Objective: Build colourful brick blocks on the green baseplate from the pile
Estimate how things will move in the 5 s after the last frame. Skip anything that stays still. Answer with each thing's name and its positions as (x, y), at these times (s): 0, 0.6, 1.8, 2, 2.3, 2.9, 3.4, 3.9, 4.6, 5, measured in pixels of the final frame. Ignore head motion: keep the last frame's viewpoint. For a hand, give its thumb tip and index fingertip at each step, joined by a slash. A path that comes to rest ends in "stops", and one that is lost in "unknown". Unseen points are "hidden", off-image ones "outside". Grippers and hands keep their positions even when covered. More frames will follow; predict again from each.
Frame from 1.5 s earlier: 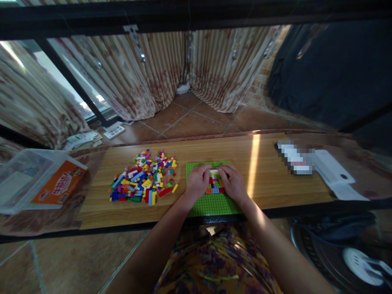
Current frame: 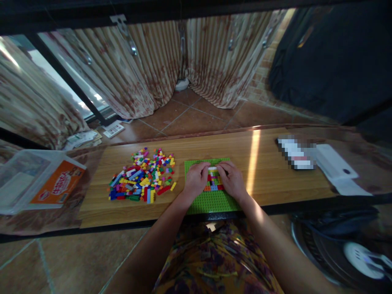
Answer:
yellow brick: hidden hidden hidden hidden hidden (148, 181) (205, 179) (212, 171) stops
left hand: (207, 167)/(212, 166) (207, 167)/(212, 167) (206, 168)/(211, 166) (197, 173)/(201, 169) (158, 191)/(161, 185) (152, 181)/(153, 178) (203, 179)/(208, 178) (210, 174)/(214, 170) (207, 176)/(209, 169) (206, 170)/(208, 169)

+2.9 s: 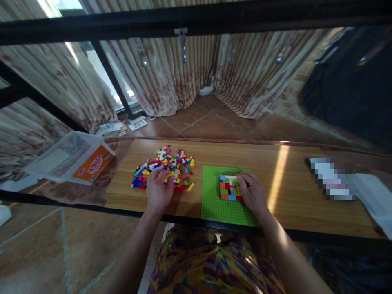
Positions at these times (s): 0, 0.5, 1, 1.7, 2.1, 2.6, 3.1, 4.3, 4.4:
yellow brick: (170, 176) (225, 186) (233, 179) stops
left hand: (172, 177)/(173, 174) (222, 185)/(228, 184) (229, 182)/(234, 179) (226, 182)/(229, 176) (226, 176)/(228, 176) (226, 176)/(228, 177) (225, 179)/(227, 174) unknown
right hand: (239, 177)/(234, 178) (239, 176)/(233, 178) (239, 176)/(233, 179) (236, 176)/(233, 177) (234, 176)/(233, 178) (232, 176)/(231, 178) (240, 175)/(232, 176) (187, 178)/(182, 179) (181, 180)/(177, 183)

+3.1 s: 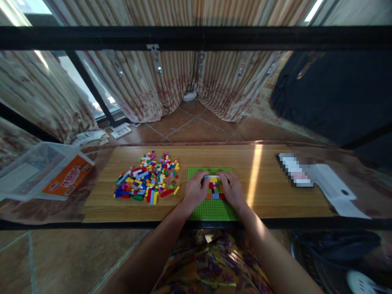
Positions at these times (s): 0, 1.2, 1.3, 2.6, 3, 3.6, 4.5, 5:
narrow yellow brick: (156, 198) (156, 198) (156, 198) (156, 197) (179, 178) (223, 180) stops
right hand: (221, 174)/(215, 176) (171, 182)/(167, 183) (166, 185)/(162, 188) (157, 198)/(157, 198) (182, 181)/(178, 177) (226, 181)/(224, 181) (227, 179)/(226, 178) (225, 178)/(225, 178)

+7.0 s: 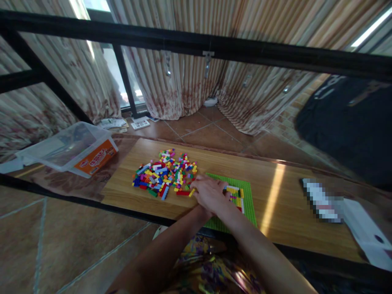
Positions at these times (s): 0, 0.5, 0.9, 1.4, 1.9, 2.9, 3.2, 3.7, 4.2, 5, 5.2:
long red brick: (183, 193) (181, 194) (206, 194) (243, 194) (241, 193) stops

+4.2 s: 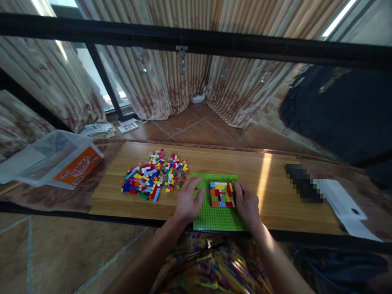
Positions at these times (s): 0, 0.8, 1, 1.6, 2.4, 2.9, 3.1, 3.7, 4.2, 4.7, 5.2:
small pale brick: hidden hidden hidden hidden hidden hidden hidden hidden hidden (155, 173) (213, 183)
left hand: (202, 190)/(203, 181) (163, 189)/(164, 185) (171, 187)/(171, 184) (175, 183)/(176, 183) (175, 188)/(177, 186) (181, 191)/(183, 189) (184, 193)/(186, 192) (183, 193)/(185, 190) (153, 176)/(155, 170) (158, 175)/(159, 173) (213, 189)/(217, 182)

